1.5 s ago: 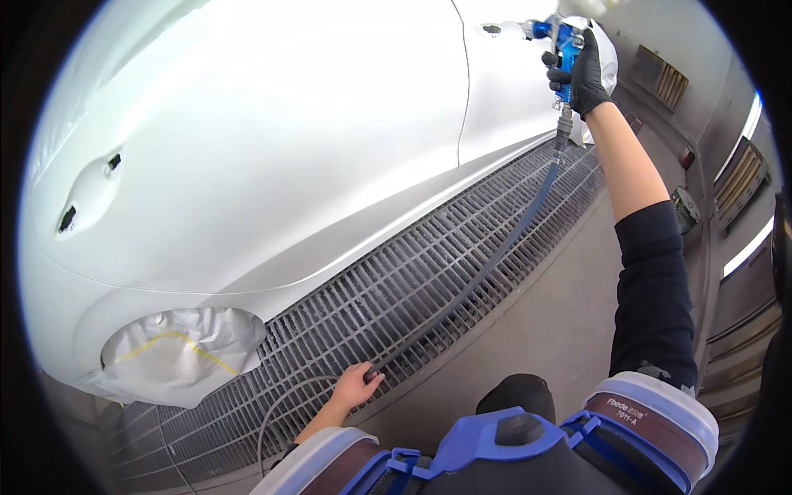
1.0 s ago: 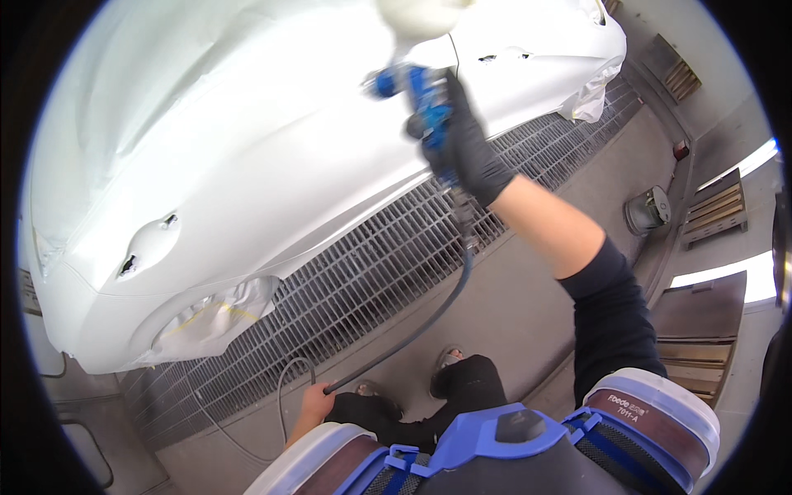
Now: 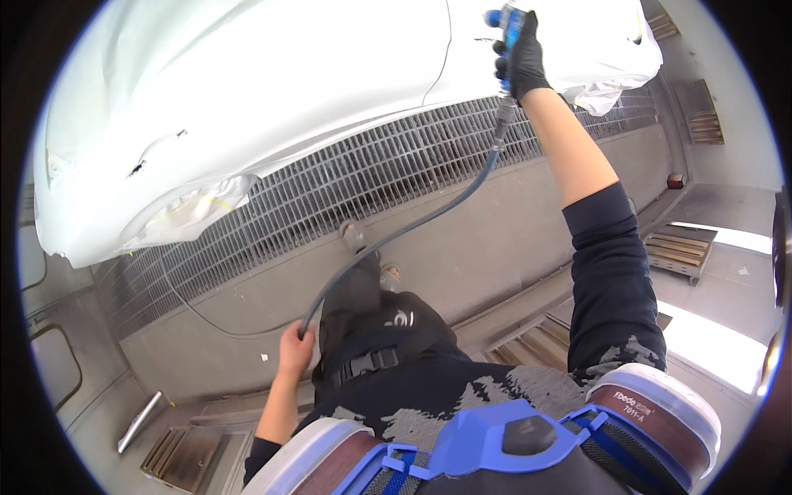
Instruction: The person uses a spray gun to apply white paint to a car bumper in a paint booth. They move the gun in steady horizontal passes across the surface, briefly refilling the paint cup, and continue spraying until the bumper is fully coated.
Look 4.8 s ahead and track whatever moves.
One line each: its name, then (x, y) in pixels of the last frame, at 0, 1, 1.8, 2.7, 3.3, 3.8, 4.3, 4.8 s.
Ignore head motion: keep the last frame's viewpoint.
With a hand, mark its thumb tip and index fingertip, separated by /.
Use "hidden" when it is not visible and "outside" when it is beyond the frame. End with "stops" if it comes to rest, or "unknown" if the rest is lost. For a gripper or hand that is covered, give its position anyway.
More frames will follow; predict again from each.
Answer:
blue spray gun with white paint cup: (512, 25) outside (575, 20) (608, 21) (626, 35) (605, 25) (645, 50) (665, 67)
gray air hose: (377, 245) (421, 203) (531, 193) (539, 164) (572, 131) (581, 147) (609, 125) (621, 119)
left hand: (315, 324)/(307, 338) (312, 322)/(308, 327) (453, 346)/(450, 357) (425, 305)/(421, 309) (454, 225)/(454, 242) (491, 262)/(495, 270) (523, 215)/(524, 226) (548, 185)/(543, 195)
right hand: (532, 13)/(496, 30) outside/(532, 10) (594, 16)/(563, 25) (618, 13)/(602, 25) (638, 30)/(615, 37) (605, 30)/(600, 18) (654, 48)/(640, 53) (673, 67)/(657, 66)

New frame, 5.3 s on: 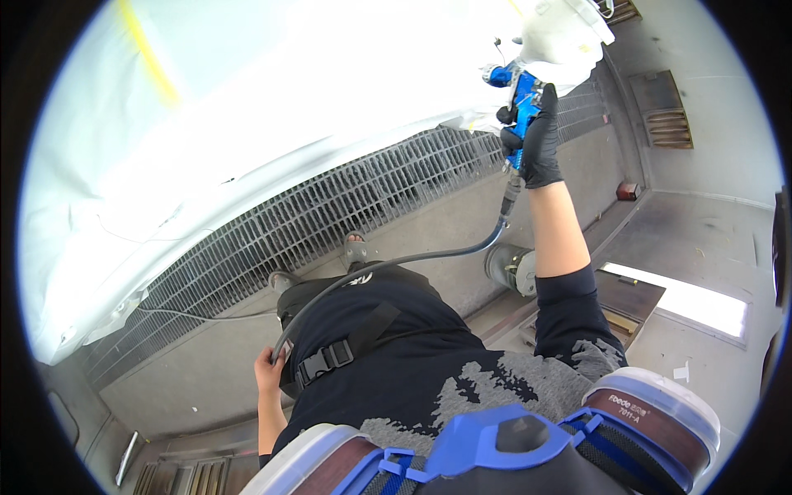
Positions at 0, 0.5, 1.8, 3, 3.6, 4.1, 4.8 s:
blue spray gun with white paint cup: (526, 89) (303, 127) (201, 240) (235, 256) (260, 258) (271, 247) (252, 245)
gray air hose: (377, 265) (269, 320) (237, 366) (224, 386) (237, 371) (238, 371) (251, 380)
left hand: (282, 350)/(278, 358) (257, 380)/(259, 385) (241, 411)/(248, 416) (244, 407)/(249, 413) (234, 397)/(239, 403) (226, 409)/(231, 416) (235, 418)/(238, 423)
right hand: (549, 83)/(508, 90) (321, 108)/(301, 141) (210, 234)/(212, 251) (242, 258)/(239, 260) (268, 262)/(256, 259) (264, 259)/(263, 257) (251, 261)/(248, 260)

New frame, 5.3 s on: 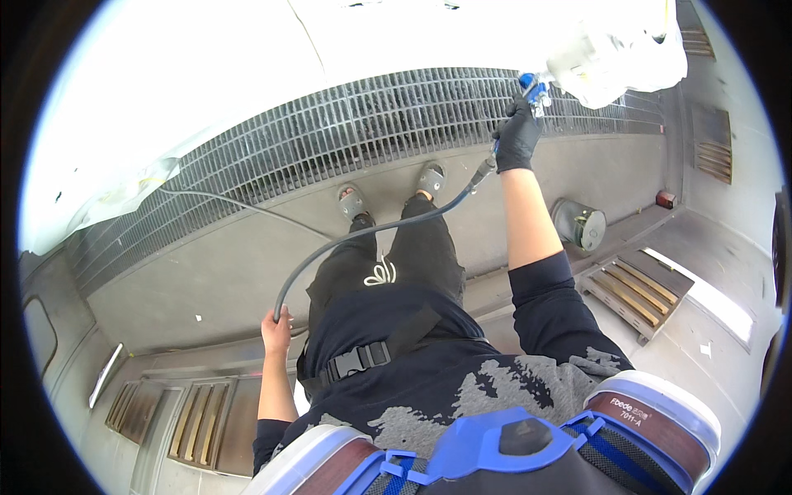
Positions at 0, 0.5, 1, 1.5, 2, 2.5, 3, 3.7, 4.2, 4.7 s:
blue spray gun with white paint cup: (536, 92) (359, 108) (469, 100) (527, 118) (465, 107) (438, 100) (503, 113) (508, 112) (406, 107) (503, 112)
gray air hose: (359, 233) (304, 282) (345, 263) (406, 228) (383, 218) (378, 187) (396, 183) (390, 186) (371, 184) (390, 177)
left hand: (283, 306)/(286, 318) (249, 340)/(255, 350) (276, 323)/(279, 330) (369, 308)/(361, 315) (341, 286)/(334, 299) (327, 218)/(319, 225) (338, 192)/(324, 199) (332, 191)/(321, 196) (319, 185)/(313, 185) (327, 178)/(320, 177)
right hand: (511, 98)/(505, 100) (354, 141)/(349, 138) (451, 125)/(447, 119) (513, 133)/(509, 138) (460, 124)/(448, 115) (455, 110)/(423, 110) (514, 128)/(484, 112) (514, 122)/(495, 98) (401, 120)/(393, 119) (484, 113)/(483, 104)

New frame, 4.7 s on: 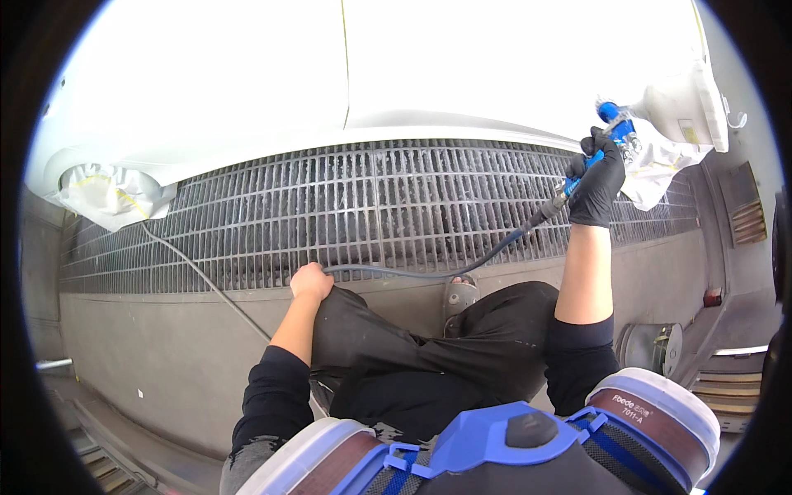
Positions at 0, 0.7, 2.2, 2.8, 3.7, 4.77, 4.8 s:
blue spray gun with white paint cup: (621, 129) (454, 63) (553, 134) (453, 126) (504, 144) (509, 157) (511, 160)
gray air hose: (427, 276) (380, 261) (422, 268) (382, 267) (394, 270) (399, 262) (400, 262)
left hand: (327, 278)/(319, 274) (319, 282)/(312, 280) (348, 273)/(341, 267) (326, 276)/(319, 272) (332, 270)/(325, 269) stops
right hand: (595, 132)/(588, 126) (436, 103)/(428, 102) (535, 155)/(529, 150) (441, 156)/(433, 156) (489, 158)/(483, 157) (488, 172)/(481, 172) (488, 173)/(482, 173)

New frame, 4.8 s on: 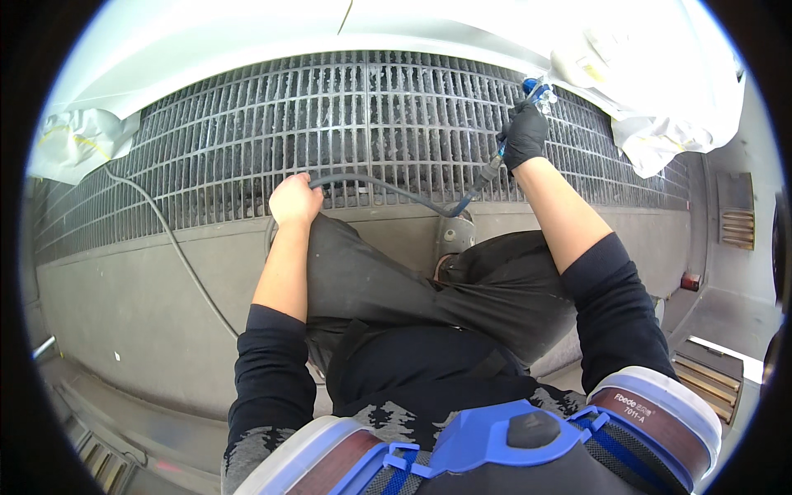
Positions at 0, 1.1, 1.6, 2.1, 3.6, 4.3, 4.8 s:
blue spray gun with white paint cup: (540, 92) (471, 75) (536, 101) (372, 96) (556, 122) (522, 123) (568, 134)
gray air hose: (396, 189) (374, 201) (377, 156) (257, 199) (453, 188) (452, 200) (516, 194)
left hand: (314, 192)/(307, 189) (294, 203)/(286, 200) (291, 180)/(287, 194) (193, 257)/(209, 285) (362, 208)/(353, 204) (357, 218)/(349, 228) (447, 233)/(441, 237)
right hand: (510, 100)/(503, 99) (461, 91)/(452, 94) (516, 106)/(508, 105) (356, 117)/(353, 124) (537, 145)/(537, 140) (513, 138)/(510, 138) (557, 141)/(553, 139)

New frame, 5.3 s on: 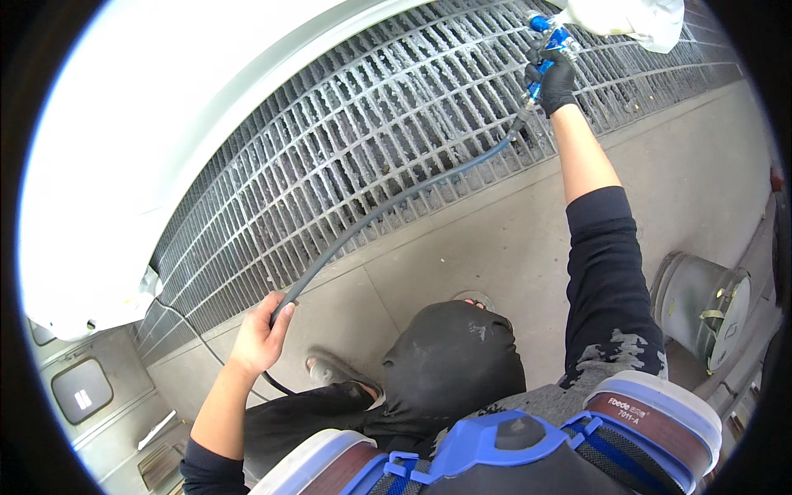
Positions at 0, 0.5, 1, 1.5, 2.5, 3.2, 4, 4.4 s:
blue spray gun with white paint cup: (558, 36) (553, 11) (433, 48) (217, 184) (459, 38) (619, 2) (268, 120) (150, 219)
gray air hose: (384, 208) (372, 225) (339, 260) (257, 310) (354, 250) (380, 206) (307, 305) (273, 322)
left hand: (290, 309)/(292, 310) (263, 293)/(263, 293) (274, 272)/(267, 272) (225, 298)/(218, 303) (281, 261)/(273, 261) (288, 269)/(286, 266) (275, 282)/(271, 279) (270, 296)/(268, 291)
right hand: (542, 49)/(531, 49) (543, 28)/(531, 27) (429, 84)/(417, 85) (231, 212)/(233, 216) (445, 86)/(438, 84) (601, 13)/(585, 7) (283, 164)/(279, 154) (173, 240)/(172, 242)

